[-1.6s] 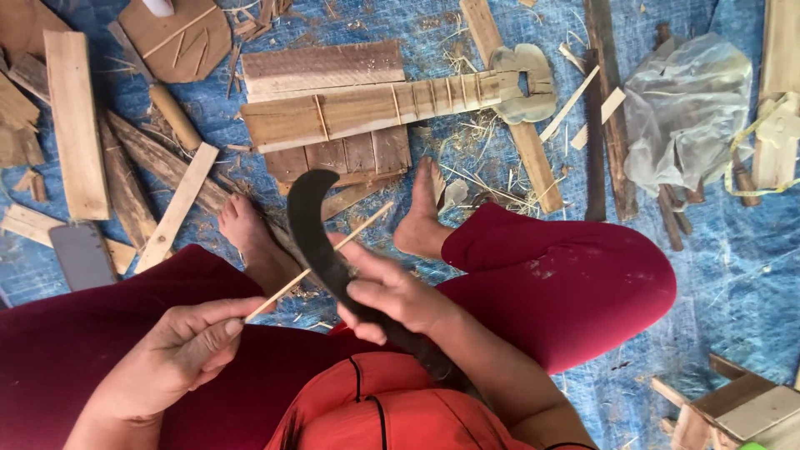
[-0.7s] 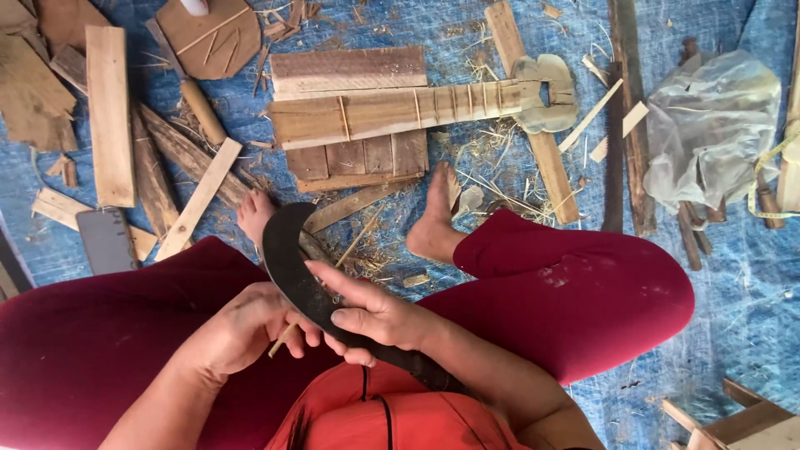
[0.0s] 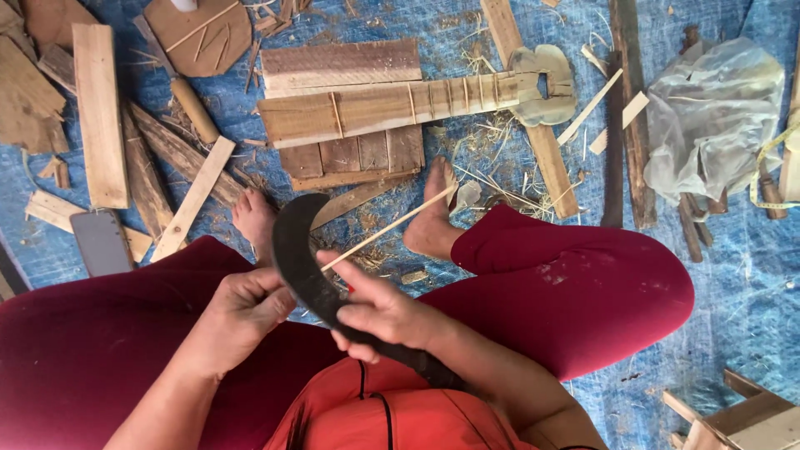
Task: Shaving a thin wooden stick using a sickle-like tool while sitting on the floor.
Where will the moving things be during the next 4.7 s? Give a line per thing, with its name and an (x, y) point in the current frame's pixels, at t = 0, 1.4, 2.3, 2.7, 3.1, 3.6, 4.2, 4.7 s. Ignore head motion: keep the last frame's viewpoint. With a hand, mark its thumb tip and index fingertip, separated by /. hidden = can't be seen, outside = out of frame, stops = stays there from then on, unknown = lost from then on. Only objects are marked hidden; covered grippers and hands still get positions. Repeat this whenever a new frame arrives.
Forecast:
dark curved sickle knife: (336, 314) (337, 303) (418, 266) (430, 257) (350, 294) (385, 290) (452, 268) (352, 296)
long thin wooden stick: (362, 245) (331, 259) (335, 271) (319, 267) (328, 265) (227, 230) (333, 239) (359, 244)
left hand: (299, 294)/(319, 291) (293, 301)/(304, 276) (300, 293)/(328, 280) (289, 297)/(313, 289) (305, 288)/(302, 313) (252, 230)/(258, 229) (261, 262)/(281, 254) (303, 280)/(302, 322)
right hand: (345, 309)/(326, 249) (340, 299)/(317, 246) (396, 255)/(380, 223) (406, 235)/(447, 168) (347, 290)/(327, 238) (394, 280)/(354, 252) (445, 230)/(425, 191) (357, 290)/(325, 239)

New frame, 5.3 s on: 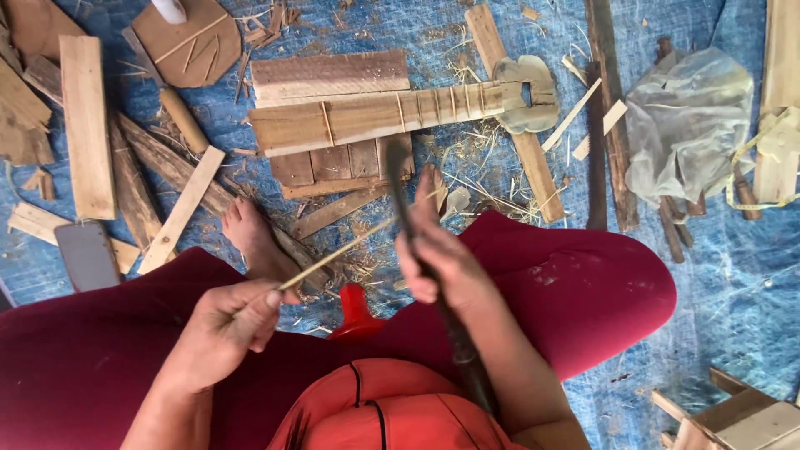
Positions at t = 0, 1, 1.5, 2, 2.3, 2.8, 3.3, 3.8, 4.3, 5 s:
dark curved sickle knife: (422, 267) (399, 276) (455, 249) (314, 314) (335, 301) (452, 270) (434, 266) (407, 270) (402, 274) (425, 261)
long thin wooden stick: (342, 250) (349, 248) (306, 261) (281, 316) (307, 286) (331, 259) (332, 244) (335, 236) (360, 257) (308, 255)
left hand: (279, 295)/(302, 304) (287, 297)/(308, 291) (244, 315)/(264, 302) (271, 302)/(292, 314) (273, 299)/(322, 271) (315, 268)/(309, 268) (338, 254)/(329, 255) (336, 247)/(334, 250) (326, 283)/(336, 287) (254, 299)/(275, 299)
right hand: (403, 249)/(427, 172) (392, 257)/(417, 181) (444, 212)/(430, 168) (321, 319)/(286, 269) (337, 298)/(320, 241) (451, 252)/(451, 191) (432, 249)/(423, 188) (406, 248)/(398, 190) (394, 258)/(385, 214) (417, 210)/(435, 154)

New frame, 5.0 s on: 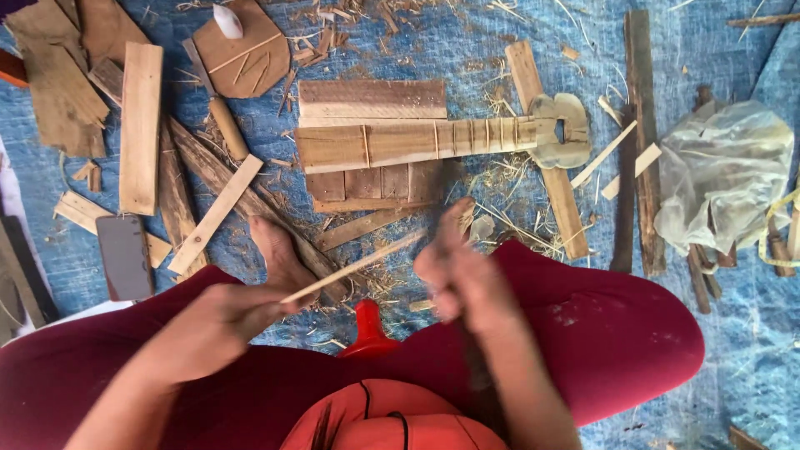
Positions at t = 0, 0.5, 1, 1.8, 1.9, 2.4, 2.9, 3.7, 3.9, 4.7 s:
dark curved sickle knife: (455, 292) (336, 329) (357, 319) (435, 295) (446, 294) (381, 301) (423, 294) (303, 246) (446, 273) (379, 314)
long thin wooden stick: (340, 274) (368, 268) (358, 276) (349, 275) (345, 275) (374, 254) (365, 264) (335, 262) (329, 262) (358, 261)
left hand: (285, 311)/(303, 313) (312, 308)/(286, 340) (302, 310)/(278, 338) (299, 312)/(319, 298) (299, 311)/(320, 298) (315, 301)/(330, 290) (303, 304)/(327, 293) unknown
right hand: (453, 243)/(473, 189) (348, 330)/(331, 275) (361, 326)/(342, 278) (418, 259)/(466, 202) (436, 262)/(446, 205) (379, 297)/(371, 245) (423, 276)/(408, 230) (364, 311)/(344, 250) (432, 268)/(483, 206) (389, 304)/(389, 246)

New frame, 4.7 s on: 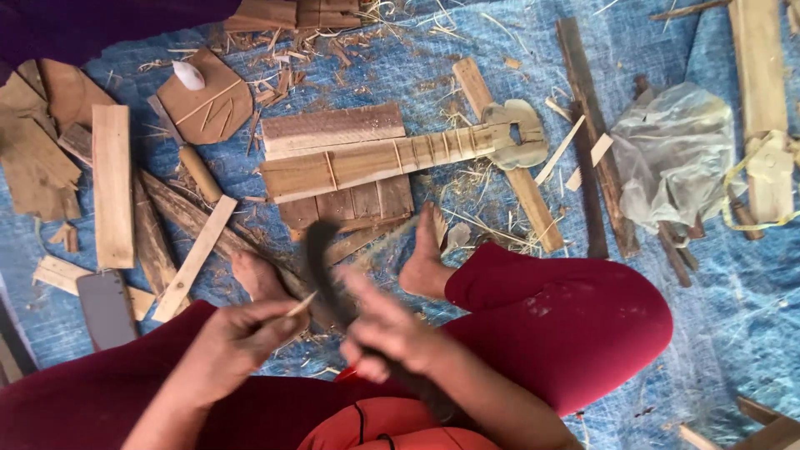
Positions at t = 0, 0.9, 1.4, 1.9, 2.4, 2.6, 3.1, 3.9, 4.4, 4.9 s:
dark curved sickle knife: (352, 330) (428, 294) (435, 285) (404, 295) (395, 307) (413, 303) (406, 297) (335, 340) (321, 348) (317, 350)
long thin wooden stick: (328, 283) (314, 282) (313, 290) (319, 299) (315, 306) (311, 290) (329, 291) stops
left hand: (294, 326)/(312, 320) (260, 327)/(283, 325) (259, 332)/(281, 326) (279, 336)/(305, 329) (270, 341)/(297, 342) (280, 333)/(300, 324) (289, 334)/(304, 325) (284, 335)/(295, 348) (297, 334)/(299, 351) (291, 335)/(300, 344)
right hand: (359, 318)/(357, 263) (420, 275)/(402, 215) (419, 255)/(422, 205) (386, 282)/(429, 206) (373, 302)/(364, 285) (404, 276)/(395, 218) (394, 267)/(399, 218) (333, 339)/(310, 285) (330, 341)/(317, 287) (327, 346)/(310, 293)

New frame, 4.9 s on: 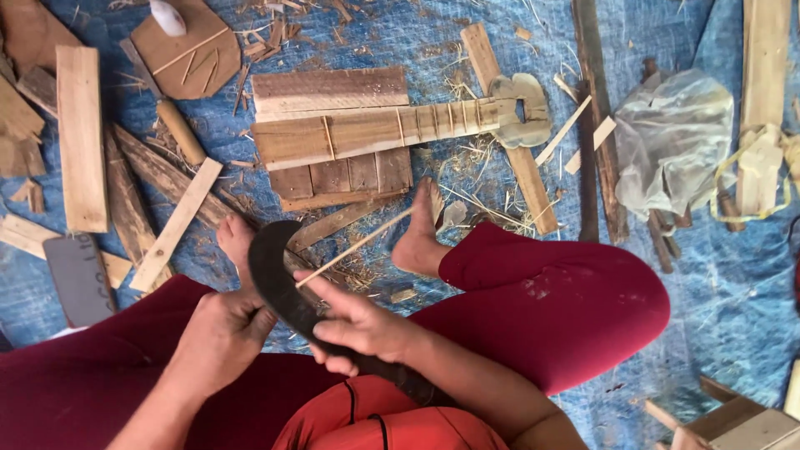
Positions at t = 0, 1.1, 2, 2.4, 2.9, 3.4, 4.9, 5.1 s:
dark curved sickle knife: (310, 328) (318, 317) (450, 295) (498, 340) (578, 80) (385, 115) (362, 123) (369, 115)
long thin wooden stick: (325, 267) (326, 266) (252, 320) (159, 388) (386, 47) (369, 100) (354, 86) (358, 79)
left hand: (282, 311)/(291, 320) (280, 311)/(298, 301) (209, 338)/(229, 326) (329, 286)/(315, 307) (259, 110)/(370, 49) (343, 114)/(336, 145) (342, 98)/(339, 119) (345, 89)/(346, 112)
right hand: (322, 325)/(303, 267) (333, 310)/(317, 254) (468, 298)/(433, 207) (556, 334)/(440, 214) (592, 39)/outside (396, 120)/(381, 77) (356, 143)/(350, 80) (378, 138)/(367, 77)

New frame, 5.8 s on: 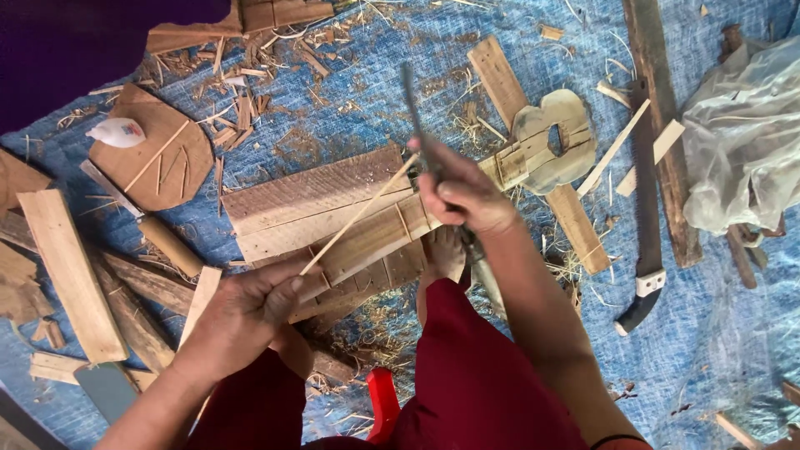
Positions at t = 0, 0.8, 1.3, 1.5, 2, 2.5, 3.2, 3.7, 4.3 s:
dark curved sickle knife: (440, 190) (362, 250) (439, 206) (409, 220) (385, 229) (354, 247) (355, 248) (413, 214) (354, 245)
long thin wooden stick: (325, 250) (332, 246) (317, 275) (314, 262) (322, 255) (320, 247) (317, 241) (306, 252) (330, 246)
left hand: (302, 284)/(326, 276) (316, 268)/(348, 257) (293, 294)/(324, 262) (296, 282)/(322, 254) (310, 280)/(332, 247) (303, 270)/(324, 239) (305, 266)/(319, 235) (297, 269)/(313, 240) (313, 264)/(333, 233)
right hand: (430, 198)/(398, 160) (372, 255)/(338, 204) (440, 195)/(412, 167) (411, 216)/(397, 158) (386, 228)/(366, 177) (370, 244)/(344, 228) (364, 239)/(346, 236) (410, 202)/(398, 146) (368, 240)/(341, 198)

